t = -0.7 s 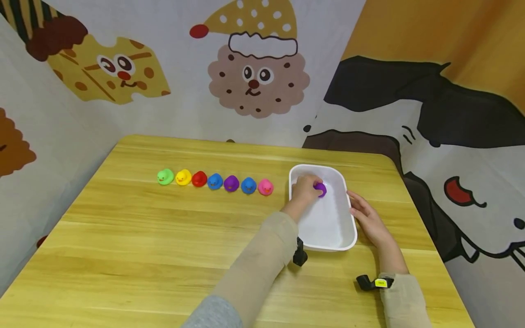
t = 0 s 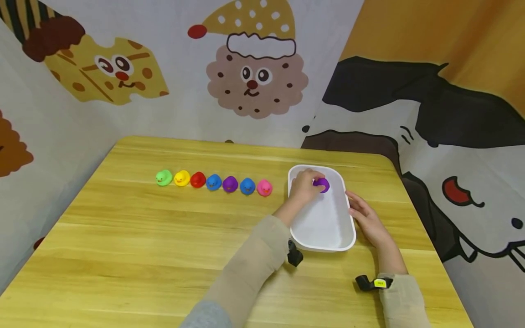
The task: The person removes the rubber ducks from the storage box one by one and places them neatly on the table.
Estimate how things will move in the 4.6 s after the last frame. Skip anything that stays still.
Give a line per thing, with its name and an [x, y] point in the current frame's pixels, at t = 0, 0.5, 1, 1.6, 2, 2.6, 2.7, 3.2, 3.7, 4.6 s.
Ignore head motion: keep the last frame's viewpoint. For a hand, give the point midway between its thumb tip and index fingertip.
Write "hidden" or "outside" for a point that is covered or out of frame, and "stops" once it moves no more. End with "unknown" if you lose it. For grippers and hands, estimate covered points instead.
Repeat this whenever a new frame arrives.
purple rubber duck: [322, 185] [321, 181] [312, 176] [286, 177] [264, 175] [227, 172] [220, 171] [188, 171] [161, 167] [141, 174]
left hand: [327, 182] [326, 177] [318, 175] [290, 175] [266, 175] [227, 173] [221, 172] [187, 170] [159, 166] [138, 170]

